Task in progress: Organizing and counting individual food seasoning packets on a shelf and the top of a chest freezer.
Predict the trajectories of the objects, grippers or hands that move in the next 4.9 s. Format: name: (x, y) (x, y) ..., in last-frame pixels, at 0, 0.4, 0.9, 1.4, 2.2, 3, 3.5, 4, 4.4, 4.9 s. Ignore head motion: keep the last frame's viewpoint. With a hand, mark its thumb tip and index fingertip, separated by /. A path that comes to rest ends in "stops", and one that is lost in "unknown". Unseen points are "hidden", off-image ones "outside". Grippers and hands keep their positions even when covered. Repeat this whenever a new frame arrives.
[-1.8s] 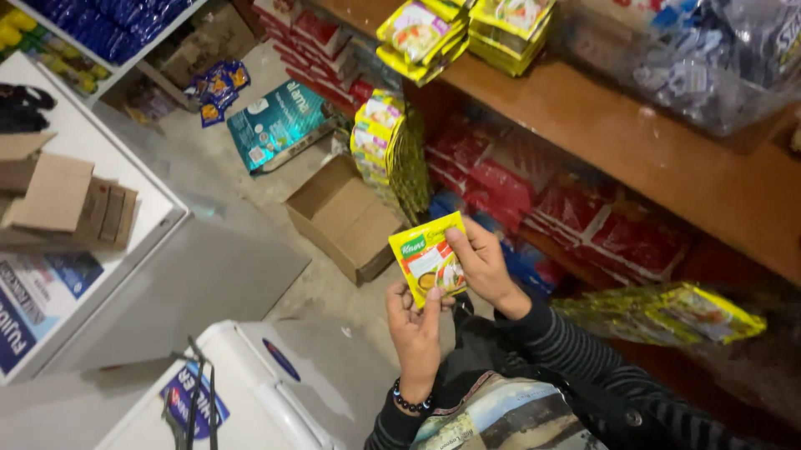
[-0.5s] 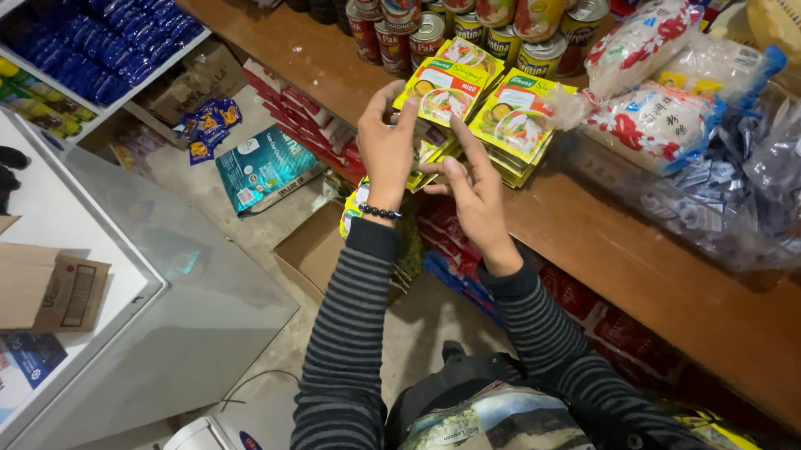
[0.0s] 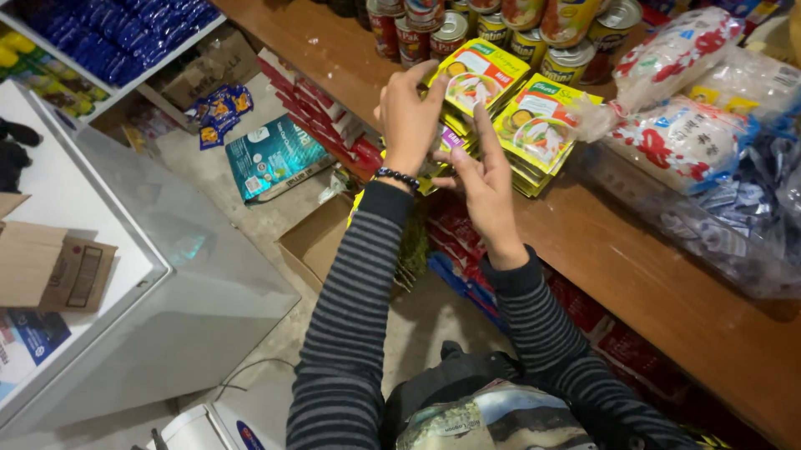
yellow Knorr seasoning packet with red label: (477, 79) (480, 73) (490, 91) stops
left hand: (444, 77)/(432, 63) (445, 75)/(430, 62) (403, 180)/(388, 156) (356, 430)/(336, 421) outside outside outside outside outside outside
right hand: (458, 151)/(482, 104) (455, 149)/(478, 104) (466, 257)/(471, 229) (389, 367)/(380, 350) outside outside outside outside outside outside

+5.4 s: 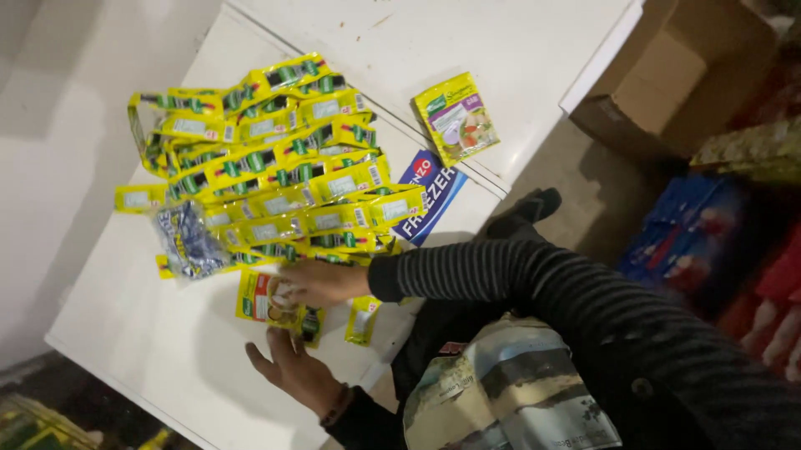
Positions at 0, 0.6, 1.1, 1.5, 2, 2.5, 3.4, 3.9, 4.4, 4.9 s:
yellow Knorr seasoning packet with red label: (267, 297) (412, 200) (503, 203) (651, 227) outside outside outside outside outside outside
left hand: (279, 341)/(256, 333) (392, 235)/(384, 218) (507, 211)/(499, 188) (633, 231)/(629, 223) outside outside outside outside outside (728, 244)/(751, 226)
right hand: (290, 301)/(282, 286) (422, 228)/(417, 198) (509, 209)/(496, 196) (701, 210)/(675, 220) outside outside outside outside outside outside

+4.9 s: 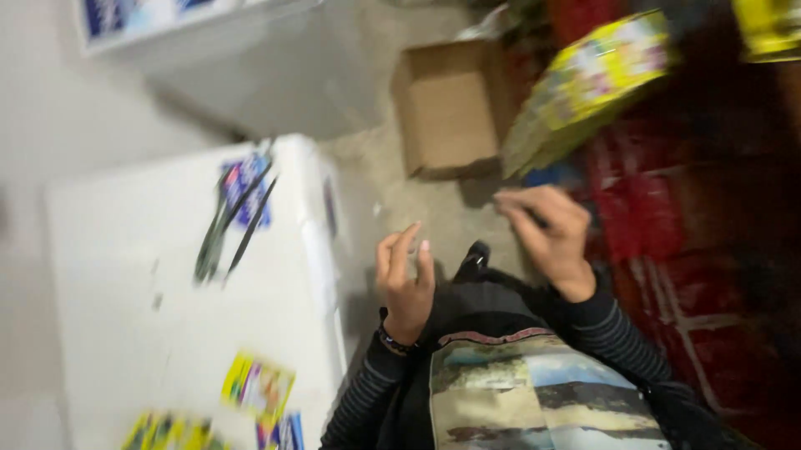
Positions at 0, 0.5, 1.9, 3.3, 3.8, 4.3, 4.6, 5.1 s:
yellow Knorr seasoning packet with purple label: (258, 385) (258, 385) (301, 285) (799, 3) outside outside outside outside
left hand: (424, 244)/(417, 226) (297, 348)/(280, 343) (324, 307)/(323, 303) (705, 15)/outside outside outside outside outside
right hand: (511, 202)/(511, 189) (334, 320)/(334, 314) (348, 289)/(352, 285) (761, 82)/(770, 65) (747, 55)/outside (746, 58)/outside (739, 63)/outside (720, 95)/outside

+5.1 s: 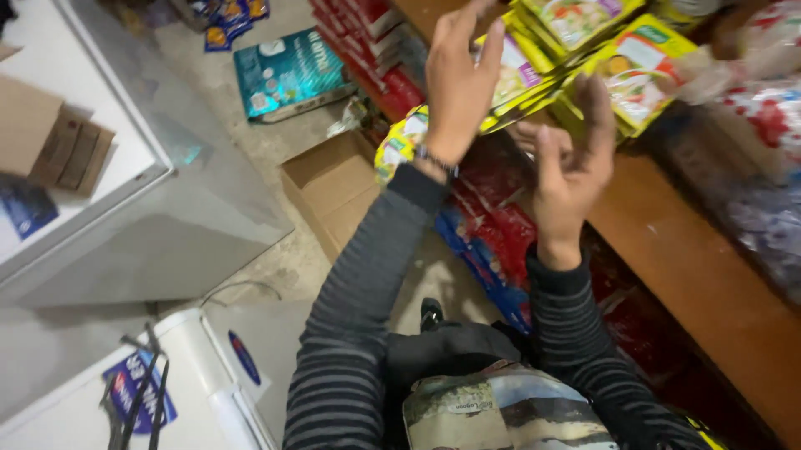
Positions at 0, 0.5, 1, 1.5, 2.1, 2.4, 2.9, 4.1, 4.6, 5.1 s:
yellow Knorr seasoning packet with red label: outside outside outside outside outside (278, 435) (312, 360) (625, 121) (639, 79) (661, 70)
left hand: (496, 26)/(486, 4) (354, 327)/(335, 311) outside outside outside/(278, 447) (301, 417)/(297, 406) (317, 347)/(328, 336) (566, 156)/(562, 121) (588, 91)/(587, 68) (603, 73)/(601, 61)
right hand: (542, 132)/(597, 87) (391, 281)/(387, 272) (309, 445)/(305, 434) outside (296, 444)/(294, 440) (301, 399)/(309, 390) (343, 342)/(344, 324) (641, 178)/(659, 150) (652, 142)/(660, 124) (657, 144)/(670, 114)

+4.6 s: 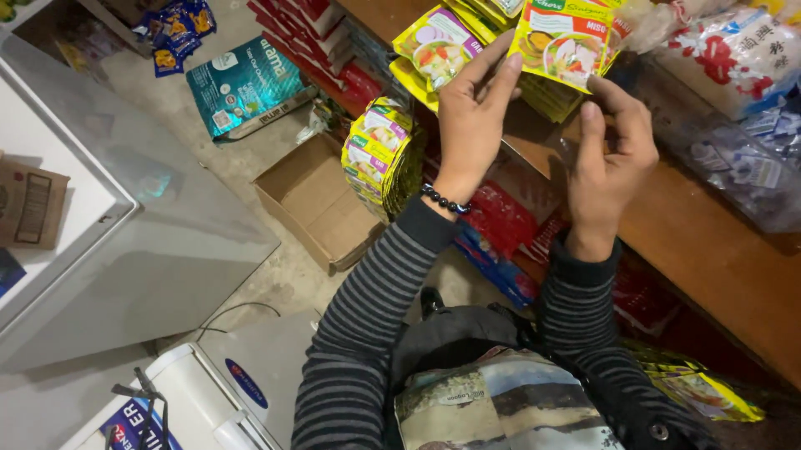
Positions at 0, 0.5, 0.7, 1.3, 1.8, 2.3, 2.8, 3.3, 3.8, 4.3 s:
yellow Knorr seasoning packet with red label: (564, 41) (586, 27) (587, 26) (591, 35) stops
yellow Knorr seasoning packet with purple label: outside outside outside outside outside outside outside outside (312, 423) (333, 312)
left hand: (518, 62)/(515, 37) (532, 39)/(528, 27) (532, 39)/(530, 27) (508, 102)/(499, 77) (341, 326)/(323, 315) outside outside outside (319, 419)/(327, 409) (355, 345)/(322, 319)
right hand: (593, 105)/(599, 85) (598, 106)/(606, 72) (588, 108)/(603, 71) (597, 114)/(630, 86) (410, 285)/(400, 270) outside outside outside (349, 415)/(339, 412) (383, 313)/(372, 300)

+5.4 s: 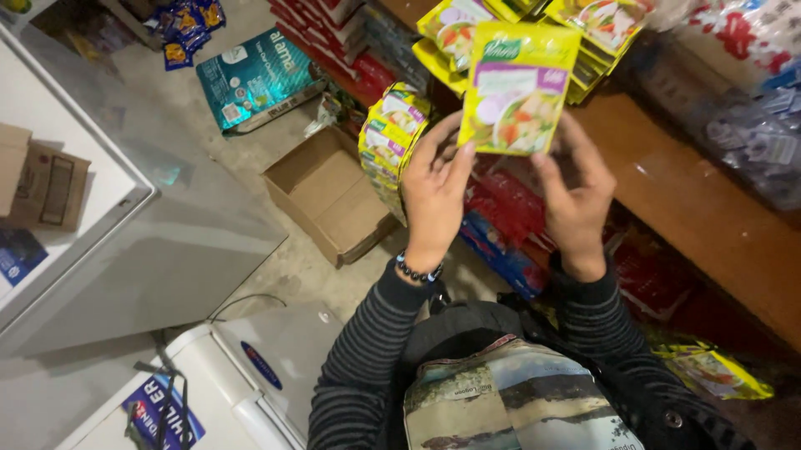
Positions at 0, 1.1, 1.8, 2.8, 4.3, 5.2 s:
yellow Knorr seasoning packet with purple label: (519, 89) (603, 10) (612, 14) hidden hidden hidden
yellow Knorr seasoning packet with purple label: outside outside outside outside (325, 445) (365, 271)
left hand: (469, 146)/(460, 115) (541, 27)/outside (554, 34)/(551, 7) (357, 338)/(344, 324) outside (373, 306)/(355, 287)
right hand: (538, 155)/(559, 113) (584, 105)/(622, 57) (569, 115)/(623, 60) (377, 289)/(364, 270) (332, 434)/(326, 419) (403, 289)/(395, 260)

